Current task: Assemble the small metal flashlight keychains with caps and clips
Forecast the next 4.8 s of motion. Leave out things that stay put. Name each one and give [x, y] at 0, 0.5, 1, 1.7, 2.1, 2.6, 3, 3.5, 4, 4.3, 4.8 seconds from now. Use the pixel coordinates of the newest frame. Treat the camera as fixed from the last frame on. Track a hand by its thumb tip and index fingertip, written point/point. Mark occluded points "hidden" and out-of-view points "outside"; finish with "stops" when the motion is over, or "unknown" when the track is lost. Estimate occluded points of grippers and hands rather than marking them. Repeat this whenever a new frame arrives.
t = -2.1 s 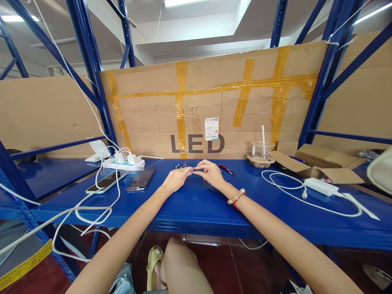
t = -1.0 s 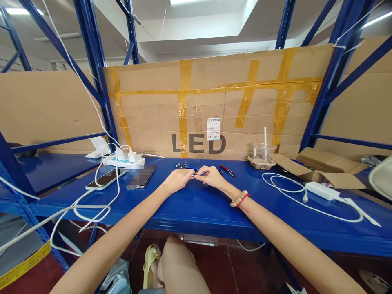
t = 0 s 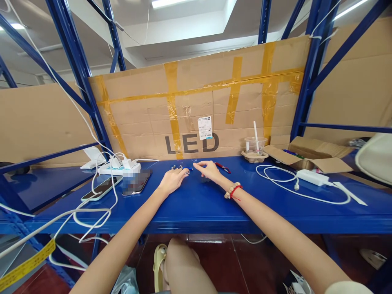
right hand: [195, 166]/[196, 168] [218, 164]/[217, 165] [216, 170]/[216, 169] [194, 176]/[194, 177] [193, 180]/[192, 181] [191, 183]/[191, 183] [194, 181]/[191, 181] [191, 175]/[189, 171] [190, 175]/[190, 174] [190, 174]/[190, 174] [191, 175]/[192, 176]

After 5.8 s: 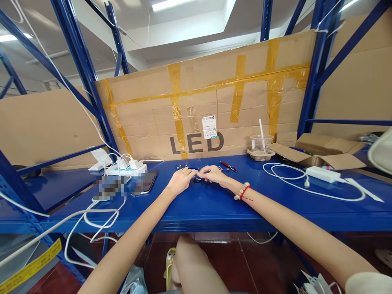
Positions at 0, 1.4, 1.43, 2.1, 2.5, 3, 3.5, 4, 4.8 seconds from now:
right hand: [196, 173]/[198, 177] [197, 183]/[197, 184] [197, 183]/[197, 183] [201, 170]/[202, 174] [200, 168]/[200, 174] [196, 173]/[193, 175] [193, 178]/[192, 182] stops

